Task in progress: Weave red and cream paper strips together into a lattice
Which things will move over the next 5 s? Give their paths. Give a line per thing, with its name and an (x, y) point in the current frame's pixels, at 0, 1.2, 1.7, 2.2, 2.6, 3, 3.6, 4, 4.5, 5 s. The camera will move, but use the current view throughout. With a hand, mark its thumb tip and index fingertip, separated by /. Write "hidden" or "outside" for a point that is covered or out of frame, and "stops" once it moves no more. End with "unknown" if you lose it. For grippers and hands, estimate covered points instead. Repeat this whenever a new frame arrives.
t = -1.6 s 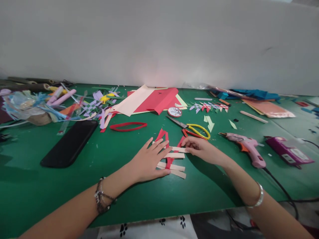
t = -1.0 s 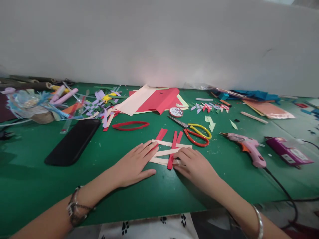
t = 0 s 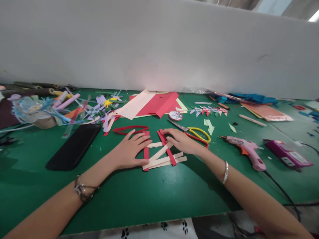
folded red paper strip: (167, 147) (164, 137) (161, 134) (163, 134) (163, 135) (166, 143) (167, 143) (167, 144) (165, 139) (165, 139)
folded cream paper strip: (160, 153) (156, 158) (154, 158) (155, 159) (155, 160) (158, 159) (157, 160) (157, 160) (156, 160) (153, 161)
folded cream paper strip: (165, 163) (158, 164) (156, 163) (157, 163) (157, 163) (157, 163) (157, 163) (157, 163) (155, 165) (152, 167)
left hand: (150, 161)/(152, 143) (144, 185)/(151, 170) (138, 201)/(152, 168) (135, 200)/(152, 167) (136, 202)/(152, 167) (134, 205)/(153, 169) (135, 205)/(154, 171) (134, 204)/(154, 171) (131, 205)/(152, 172) (130, 205)/(150, 175)
right hand: (168, 136)/(161, 134) (156, 156)/(160, 158) (157, 151)/(159, 157) (159, 154)/(162, 160) (161, 155)/(163, 160) (164, 153)/(164, 155) (162, 164)/(161, 165) (160, 163)/(164, 168) (161, 164)/(165, 165) (155, 169)/(156, 165)

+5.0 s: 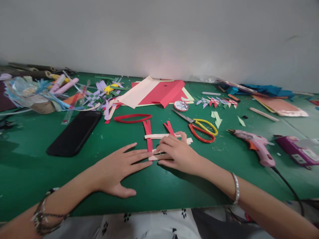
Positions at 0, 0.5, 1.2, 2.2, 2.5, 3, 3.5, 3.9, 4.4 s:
folded red paper strip: (170, 129) (170, 130) (173, 134) (176, 141) stops
folded cream paper strip: (157, 151) (157, 151) (187, 145) (170, 150) (169, 150) (169, 149) (171, 149) (172, 148) (173, 148)
folded cream paper strip: (156, 158) (155, 157) (151, 157) (170, 155) stops
left hand: (132, 193)/(153, 165) (133, 194)/(154, 163) (133, 192)/(153, 162) (142, 191)/(156, 161) (146, 191)/(157, 159) (146, 192)/(159, 159) (147, 190)/(158, 160) (146, 188)/(158, 159) (146, 187)/(159, 160)
right hand: (159, 159)/(159, 156) (158, 157)/(157, 158) (157, 156)/(155, 159) (185, 159)/(182, 155) (183, 160)/(180, 157) (179, 158)/(180, 153) (182, 147)/(179, 145) (184, 150)/(183, 145) (184, 149)/(183, 154)

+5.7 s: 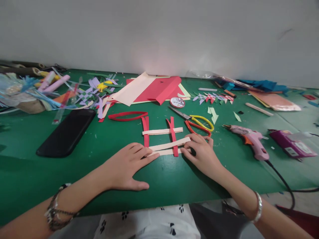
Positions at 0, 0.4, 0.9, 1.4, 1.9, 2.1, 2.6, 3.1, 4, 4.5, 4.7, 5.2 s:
folded red paper strip: (173, 137) (173, 137) (172, 137) (164, 137) (157, 137) (157, 137) (152, 137) stops
folded cream paper strip: (162, 131) (162, 131) (162, 131) (160, 131) (156, 131) (156, 131) (155, 131) (154, 131) (151, 131) (153, 131) (152, 133) (157, 131)
folded cream paper strip: (169, 145) (168, 146) (165, 147) (159, 147) (154, 148) (154, 148) (151, 149) (181, 143) (181, 144) (165, 147) stops
left hand: (150, 189)/(158, 156) (149, 190)/(158, 156) (149, 190)/(158, 156) (150, 188)/(158, 156) (148, 189)/(157, 157) (145, 188)/(155, 158) (135, 187)/(150, 158) (138, 188)/(152, 160) (139, 190)/(153, 158) stops
right hand: (183, 147)/(188, 155) (188, 147)/(190, 148) (176, 154)/(172, 149) (169, 154)/(166, 149) (162, 157)/(159, 151) (164, 156)/(159, 151) (156, 157)/(157, 154) (153, 158)/(153, 154) (154, 153)/(150, 153) (160, 131)/(160, 129) (156, 131)/(157, 130) (164, 131)/(163, 131)

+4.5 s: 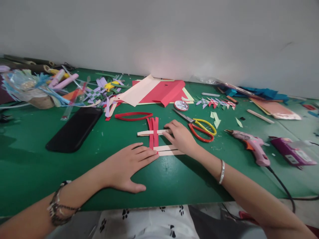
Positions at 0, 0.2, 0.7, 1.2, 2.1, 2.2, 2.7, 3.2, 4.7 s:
folded cream paper strip: (157, 132) (157, 134) (161, 132) (168, 136) (159, 134) (162, 136) (165, 139) (162, 139) (161, 141)
right hand: (164, 132)/(164, 131) (161, 132)/(162, 131) (168, 133)/(167, 132) (174, 135)/(172, 136) (157, 135)/(164, 139) (161, 136)/(165, 140) (163, 139)/(165, 141) (163, 139)/(166, 144) (160, 142)/(165, 145)

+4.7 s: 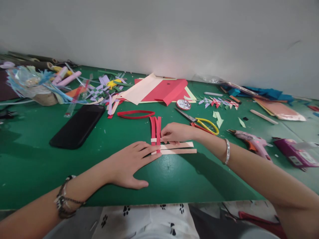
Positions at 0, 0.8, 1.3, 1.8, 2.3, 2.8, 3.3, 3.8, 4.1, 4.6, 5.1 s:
folded cream paper strip: (163, 140) (164, 142) (164, 143) (163, 143) (164, 143) hidden hidden hidden hidden hidden (168, 146)
left hand: (147, 184)/(161, 155) (146, 184)/(161, 156) (146, 184)/(162, 156) (146, 184)/(162, 154) (156, 154)/(157, 142) (156, 154)/(160, 146) (155, 152)/(155, 144) (153, 159)/(152, 149) (153, 164)/(157, 153) (151, 190)/(160, 156) (147, 193)/(160, 156)

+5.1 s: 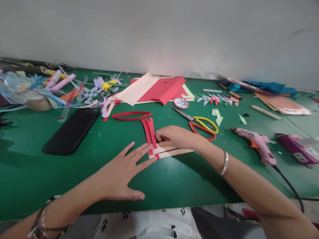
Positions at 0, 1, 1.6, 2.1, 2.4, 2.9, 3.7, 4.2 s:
folded cream paper strip: (165, 147) (184, 137) (160, 145) (166, 143) stops
folded cream paper strip: (167, 149) (160, 150) (167, 148) stops
folded cream paper strip: (171, 153) (160, 155) (169, 153) stops
right hand: (158, 145)/(163, 144) (161, 154)/(152, 144) (153, 144)/(149, 139) (153, 127)/(151, 130) (154, 127)/(147, 128) (150, 128)/(150, 126) (145, 128)/(147, 124) (151, 122)/(150, 125)

